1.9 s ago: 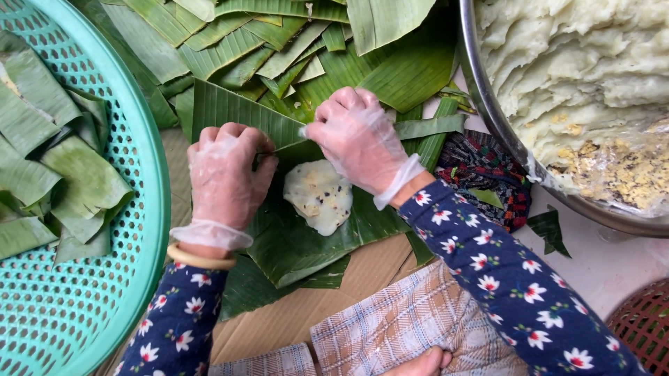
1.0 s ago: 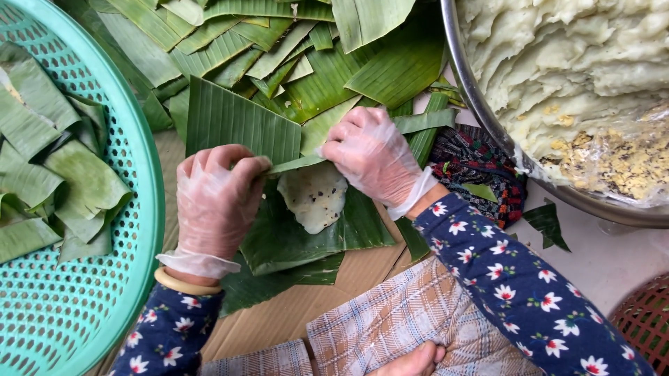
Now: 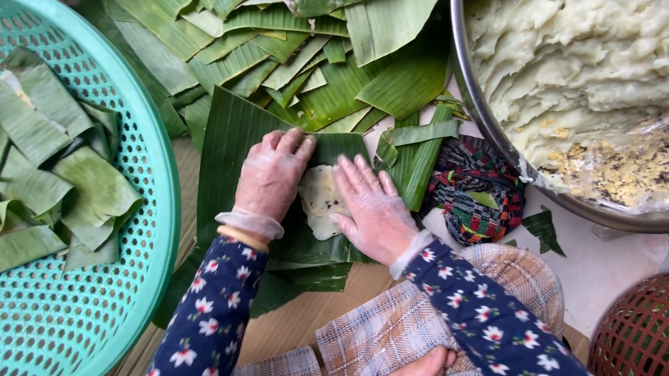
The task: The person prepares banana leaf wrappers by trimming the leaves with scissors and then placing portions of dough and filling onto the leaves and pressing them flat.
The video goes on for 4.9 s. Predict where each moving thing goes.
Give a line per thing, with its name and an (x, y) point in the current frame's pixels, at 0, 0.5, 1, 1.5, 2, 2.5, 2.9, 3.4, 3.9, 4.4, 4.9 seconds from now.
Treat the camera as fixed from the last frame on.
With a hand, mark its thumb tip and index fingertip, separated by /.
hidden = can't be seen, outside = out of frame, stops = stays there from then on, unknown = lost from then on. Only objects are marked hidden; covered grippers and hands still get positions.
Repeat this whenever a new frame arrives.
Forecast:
speckled dough patty: (319, 201) (334, 199) (320, 192) (330, 189) (314, 191) (328, 191) (328, 173) (313, 184) (318, 187) (302, 187) (331, 189)
left hand: (297, 152)/(311, 138) (318, 178)/(322, 178) (283, 195)/(284, 189) (289, 195)/(287, 189) (295, 197)/(299, 185) (317, 203)/(316, 198) (285, 203)/(282, 188) (286, 213)/(281, 192) (293, 218)/(301, 198) (279, 216)/(279, 198) (252, 196)/(248, 172)
right hand: (331, 216)/(333, 165) (390, 182)/(382, 156) (325, 220)/(325, 196) (323, 257)/(318, 200) (301, 228)/(298, 167) (358, 189)/(360, 145) (283, 197)/(284, 151) (302, 189)/(313, 139) (314, 228)/(302, 176) (281, 213)/(286, 155) (251, 182)/(254, 137)

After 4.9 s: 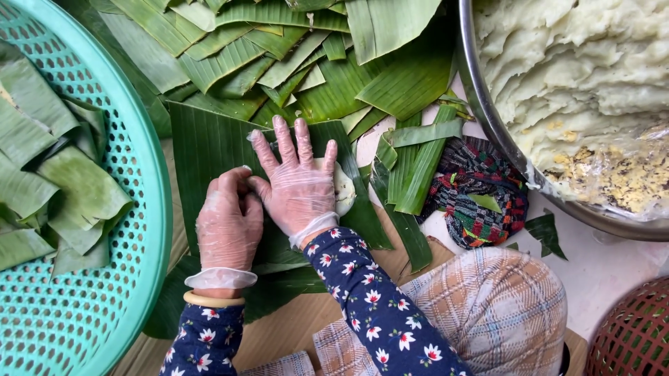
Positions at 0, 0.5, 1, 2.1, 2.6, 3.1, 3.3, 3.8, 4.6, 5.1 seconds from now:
small banana leaf wrapper: (319, 188) (319, 188) (318, 201) (316, 187) (314, 185) (309, 184) (301, 188) (271, 205) hidden hidden
large dark banana leaf piece: (211, 151) (211, 151) (211, 151) (211, 151) (211, 151) (211, 151) (211, 151) (211, 151) (267, 139) (309, 116)
speckled dough patty: (332, 188) (321, 196) (321, 196) (330, 191) hidden hidden hidden hidden hidden hidden
left hand: (250, 195)/(246, 171) (254, 189)/(265, 181) (278, 164)/(267, 128) (298, 213)/(295, 209) (284, 213)/(274, 209) (280, 219)/(273, 222) (258, 200)/(252, 195) (226, 191)/(218, 178) (238, 165)/(175, 95) (295, 163)/(246, 94)
right hand: (249, 181)/(252, 134) (361, 151)/(366, 110) (321, 141)/(306, 133) (353, 207)/(356, 198) (270, 180)/(266, 134) (269, 182)/(263, 135) (303, 181)/(300, 133) (336, 220)/(331, 187) (333, 144)/(327, 124) (503, 130)/(498, 140)

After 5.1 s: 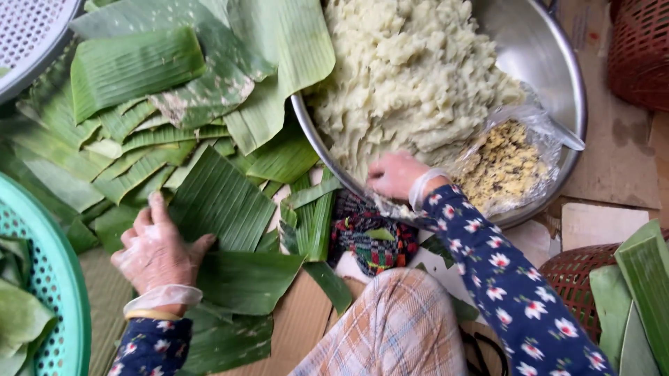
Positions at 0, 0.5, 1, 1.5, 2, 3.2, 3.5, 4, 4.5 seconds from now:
large dark banana leaf piece: (217, 201) (222, 232) (226, 262) (217, 254) stops
white dough lump: hidden hidden (408, 151) (400, 201) (220, 262) (214, 266) (220, 264) (227, 255) (217, 256)
right hand: (365, 178)/(368, 185) (357, 175)/(352, 178) (398, 152)/(394, 150) (395, 202)/(393, 191) (226, 269)/(219, 247) (401, 222)/(395, 199) (313, 255)/(302, 244) (239, 258)/(232, 250) (473, 194)/(484, 157)

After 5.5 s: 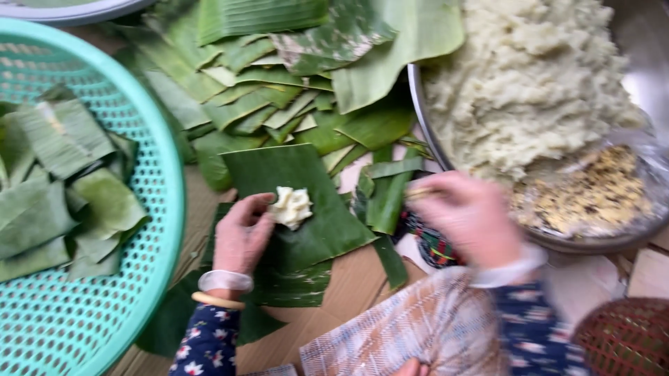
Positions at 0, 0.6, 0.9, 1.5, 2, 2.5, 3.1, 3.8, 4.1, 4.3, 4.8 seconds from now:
pinch of yellow filling: (418, 193) (303, 200) (298, 199) hidden hidden hidden hidden hidden hidden hidden hidden
left hand: (271, 217)/(272, 199) (288, 212)/(287, 201) (294, 218)/(282, 194) (288, 222)/(289, 212) (262, 207)/(265, 192) (226, 206)/(230, 192) (276, 211)/(277, 204) (272, 204)/(276, 194) (240, 203)/(240, 185) (244, 205)/(247, 187) (250, 207)/(256, 190)
right hand: (417, 202)/(416, 189) (312, 208)/(307, 198) (300, 223)/(295, 222) (296, 225)/(293, 223) (281, 202)/(283, 170) (248, 203)/(256, 159) (291, 217)/(293, 178) (292, 214)/(292, 179) (251, 205)/(250, 166) (255, 211)/(253, 172) (259, 211)/(260, 177)

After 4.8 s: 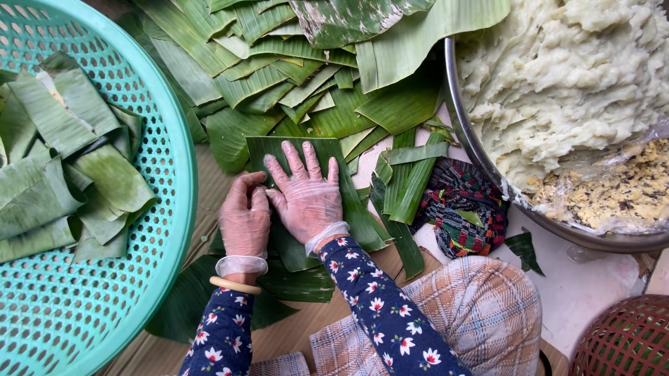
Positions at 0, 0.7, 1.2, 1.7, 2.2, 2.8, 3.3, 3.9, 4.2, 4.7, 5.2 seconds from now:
left hand: (257, 190)/(263, 171) (259, 191)/(269, 177) (258, 190)/(269, 177) (260, 190)/(272, 177) stops

